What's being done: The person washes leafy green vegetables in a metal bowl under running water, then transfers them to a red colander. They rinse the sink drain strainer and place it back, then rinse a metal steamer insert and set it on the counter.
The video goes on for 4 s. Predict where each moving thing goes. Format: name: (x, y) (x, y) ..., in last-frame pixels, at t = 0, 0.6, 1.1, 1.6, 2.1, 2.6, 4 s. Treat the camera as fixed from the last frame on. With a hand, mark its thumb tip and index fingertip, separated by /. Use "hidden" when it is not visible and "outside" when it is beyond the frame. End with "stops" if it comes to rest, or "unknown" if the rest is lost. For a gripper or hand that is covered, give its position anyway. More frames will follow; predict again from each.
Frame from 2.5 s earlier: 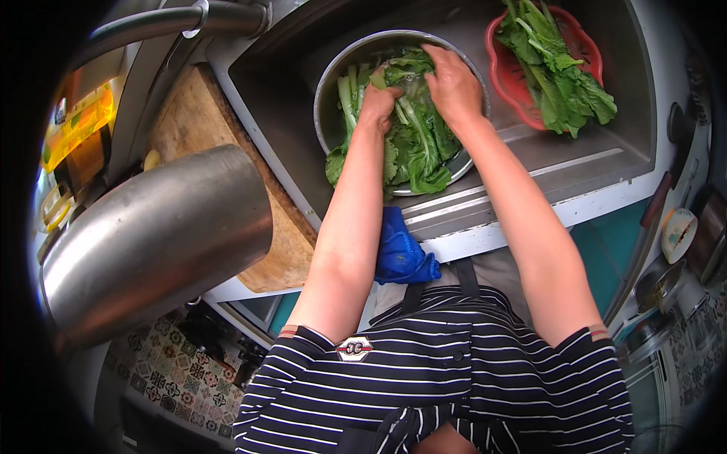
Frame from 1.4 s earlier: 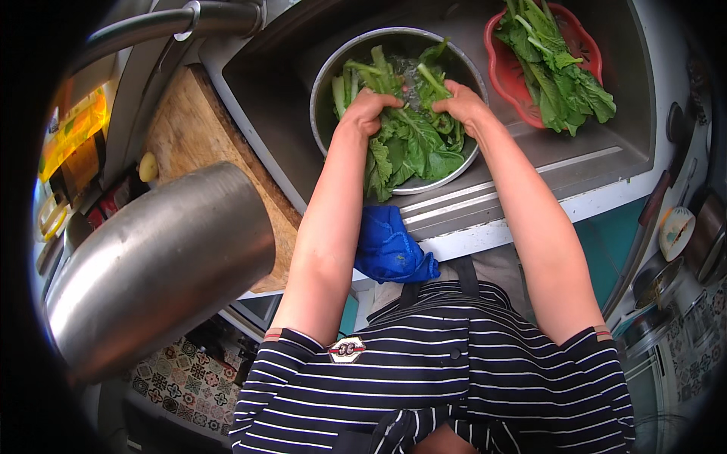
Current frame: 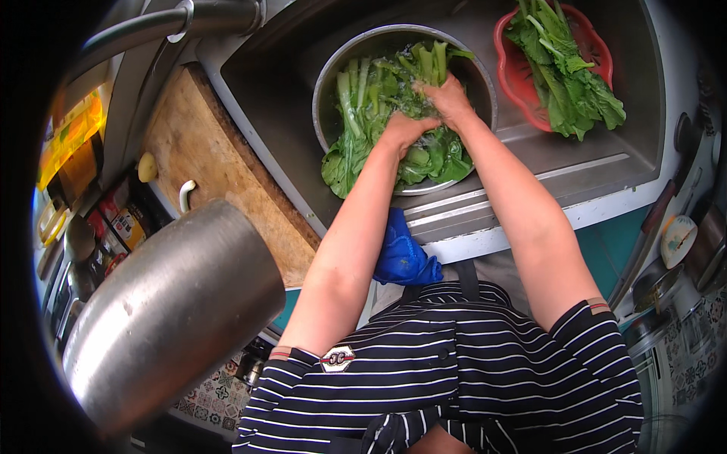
bunch of leafy greens: (432, 113) (439, 113) (433, 112) (432, 106) (439, 94) (444, 105) (566, 60)
left hand: (438, 114)/(429, 112) (411, 112)/(396, 95) (422, 117)/(415, 118) (422, 136)/(400, 116) (413, 139)/(398, 107) (409, 155)/(397, 125) (386, 109)/(350, 73)
right hand: (415, 85)/(421, 73) (424, 88)/(432, 80) (424, 85)/(435, 76) (420, 91)/(426, 82) (429, 84)/(435, 76) (425, 110)/(431, 89) (558, 24)/(575, 10)

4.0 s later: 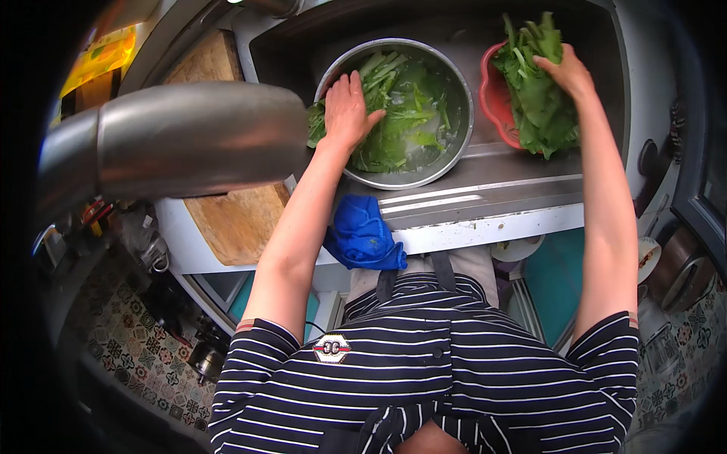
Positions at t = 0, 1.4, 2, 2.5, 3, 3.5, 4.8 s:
left hand: (377, 111)/(353, 73) (378, 110)/(360, 84) (400, 81)/(392, 73) (392, 83)/(394, 81) (395, 87)/(391, 81) (391, 84)/(395, 85) (395, 122)/(399, 114)
right hand: (539, 55)/(558, 45) (408, 112)/(417, 99) (415, 90)/(430, 86) (419, 96)/(430, 92) (408, 99)/(419, 90) (411, 103)/(416, 96) (402, 95)/(408, 88)

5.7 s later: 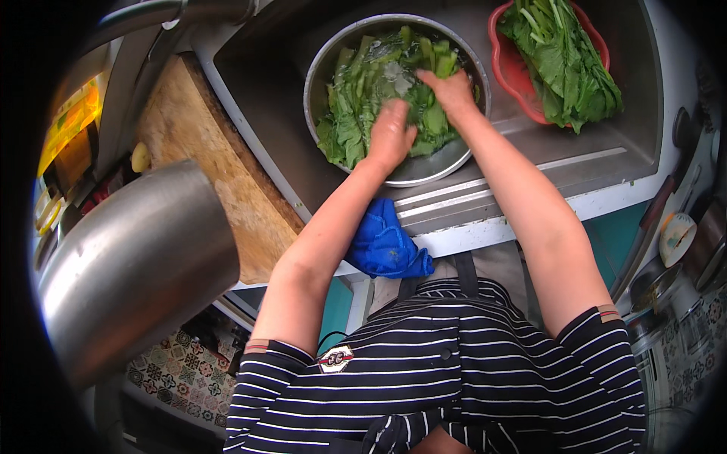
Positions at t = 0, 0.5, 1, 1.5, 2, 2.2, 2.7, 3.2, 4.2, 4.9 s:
bunch of leafy greens: (432, 96) (439, 95) (425, 98) (482, 104) (578, 47) (558, 52) (563, 56) stops
bunch of leafy greens: hidden hidden hidden hidden hidden hidden (394, 111) (403, 110) (414, 107) (414, 115)
left hand: (410, 129)/(406, 108) (409, 140)/(410, 114) (419, 150)/(420, 124) (366, 100)/(339, 75) (382, 83)/(357, 74) (368, 85)/(350, 82) (380, 101)/(382, 94) (384, 91)/(381, 86) (400, 63)/(386, 61) (387, 57)/(382, 57)
right hand: (415, 77)/(419, 69) (427, 77)/(430, 71) (411, 103)/(415, 73) (458, 103)/(460, 92) (575, 22)/(599, 2) (554, 42)/(576, 15) (399, 108)/(418, 84) (398, 100)/(411, 89) (418, 74)/(427, 72) (415, 98)/(414, 82)

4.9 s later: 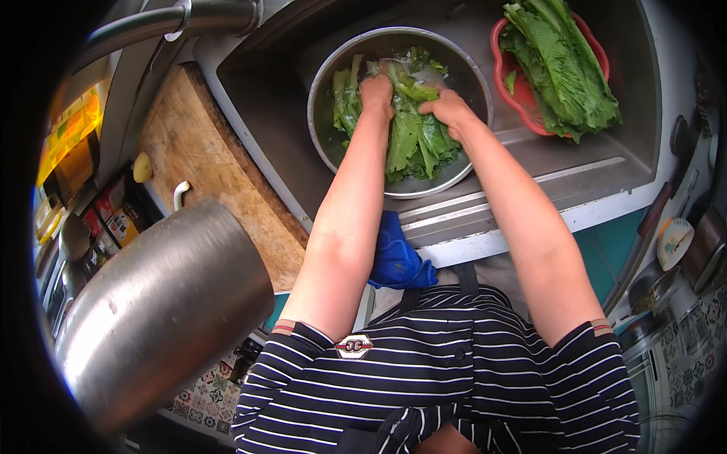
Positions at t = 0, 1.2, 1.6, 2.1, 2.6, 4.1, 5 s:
bunch of leafy greens: (417, 125) (426, 115) (422, 112) (419, 118) (452, 105) (573, 74) (573, 74)
bunch of leafy greens: (346, 100) (346, 100) (346, 100) (346, 100) (365, 105) (383, 117) (401, 121)
left hand: (391, 67)/(386, 66) (405, 122)/(400, 107) (400, 127)/(402, 116) (386, 119)/(381, 100) (390, 128)/(391, 119) (369, 108)/(361, 103) (387, 92)/(385, 87)
right hand: (418, 108)/(417, 92) (414, 81)/(419, 74) (405, 86)/(407, 77) (420, 89)/(424, 71) (446, 78)/(453, 60) (413, 108)/(424, 86) (383, 78)/(384, 80)

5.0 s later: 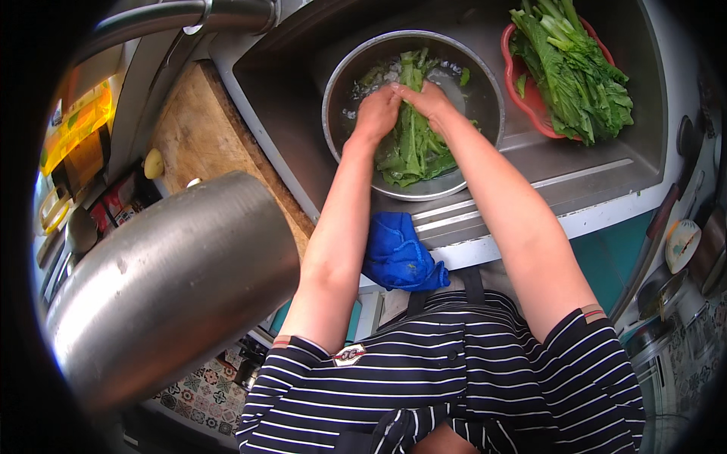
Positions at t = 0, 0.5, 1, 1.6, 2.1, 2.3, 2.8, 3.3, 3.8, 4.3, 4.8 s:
bunch of leafy greens: (416, 123) (427, 113) (425, 115) (476, 94) (503, 110) (638, 103) (568, 61) (571, 66) stops
left hand: (400, 95)/(398, 90) (420, 130)/(403, 106) (402, 146)/(389, 129) (386, 107)/(385, 101) (382, 155)/(379, 146) (443, 157)/(444, 144) (545, 101)/(546, 86) (445, 109)/(449, 94) (383, 101)/(385, 94) (391, 146)/(391, 145) (440, 156)/(417, 123)
right hand: (396, 81)/(397, 83) (416, 104)/(419, 90) (415, 100)/(419, 94) (439, 102)/(447, 70) (494, 106)/(504, 88) (634, 86)/(630, 68) (575, 76)/(583, 38) (564, 64)/(555, 47) (456, 86)/(447, 79) (428, 133)/(424, 131) (435, 148)/(417, 139)

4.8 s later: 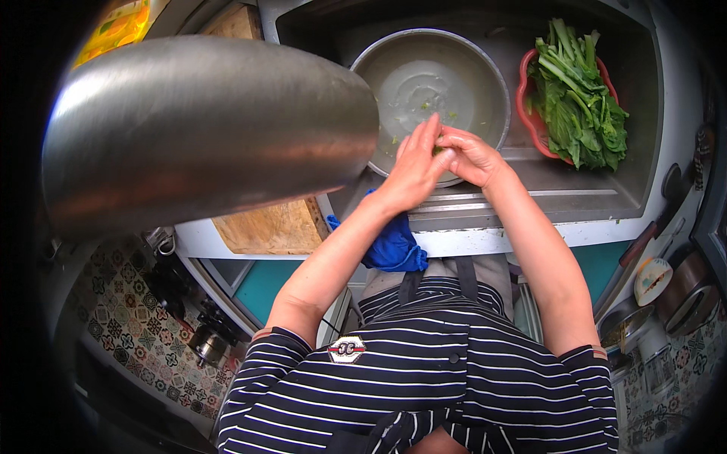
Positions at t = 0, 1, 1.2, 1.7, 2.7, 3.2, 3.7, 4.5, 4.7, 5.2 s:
red plastic colander: (567, 102) (567, 102) (567, 102) (567, 102) (567, 102) (567, 102) (567, 102) (563, 87) (555, 95) (537, 114)
bunch of leafy greens: (578, 96) (578, 96) (578, 96) (578, 96) (578, 96) (578, 96) (578, 96) (580, 85) (585, 94) (555, 103)
left hand: (444, 147)/(427, 114) (407, 137)/(407, 132) (405, 143)/(406, 138) (417, 154)/(423, 141) (486, 166)/(489, 126) (394, 71)/(396, 58) (421, 96)/(418, 90) (479, 139)/(494, 127) (533, 121)/(553, 111) (590, 203)/(652, 132)
right hand: (439, 140)/(424, 129) (447, 121)/(443, 116) (411, 129)/(409, 134) (410, 125)/(399, 132) (490, 129)/(467, 119) (619, 125)/(631, 108) (562, 155)/(550, 148) (531, 132)/(530, 126) (526, 158)/(539, 142) (535, 198)/(564, 169)

